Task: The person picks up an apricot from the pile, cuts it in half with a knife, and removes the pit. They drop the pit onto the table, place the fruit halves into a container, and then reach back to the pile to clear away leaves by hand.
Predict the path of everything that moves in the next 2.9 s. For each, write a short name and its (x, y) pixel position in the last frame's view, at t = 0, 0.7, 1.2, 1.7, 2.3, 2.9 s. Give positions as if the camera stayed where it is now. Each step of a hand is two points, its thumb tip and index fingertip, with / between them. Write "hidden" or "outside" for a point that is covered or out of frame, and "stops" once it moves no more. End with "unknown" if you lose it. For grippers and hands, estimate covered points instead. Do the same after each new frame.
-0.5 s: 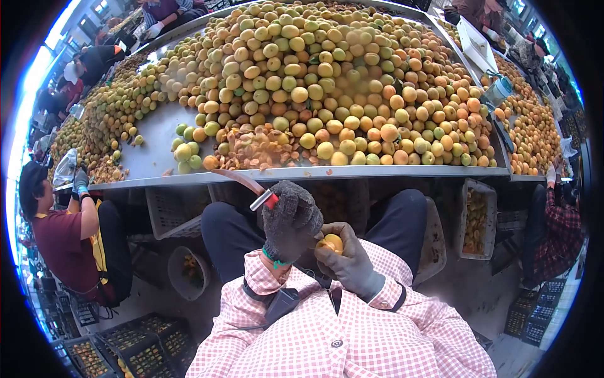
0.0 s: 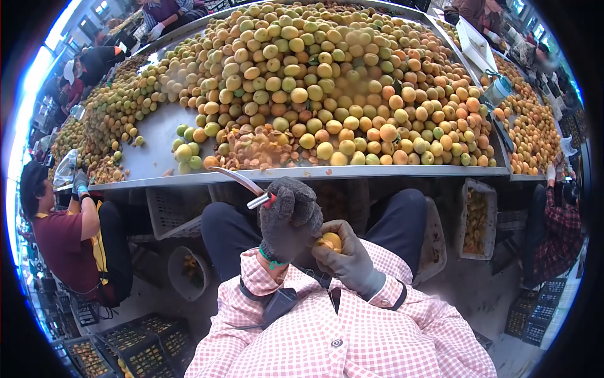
curved knife with red handle: (265, 198) (286, 201) (272, 208) (286, 189) (233, 195) (249, 206)
yellow-orange apricot: (329, 243) (333, 245) (330, 252) (326, 243) (318, 204) hidden
left hand: (280, 195)/(302, 197) (309, 196)/(325, 200) (296, 203)/(313, 209) (310, 184)/(320, 192) (246, 185)/(257, 191) (262, 200)/(269, 204)
right hand: (315, 251)/(317, 234) (319, 255)/(319, 241) (310, 257)/(315, 240) (318, 239)/(321, 230) (312, 182)/(307, 192) (318, 206)/(323, 200)

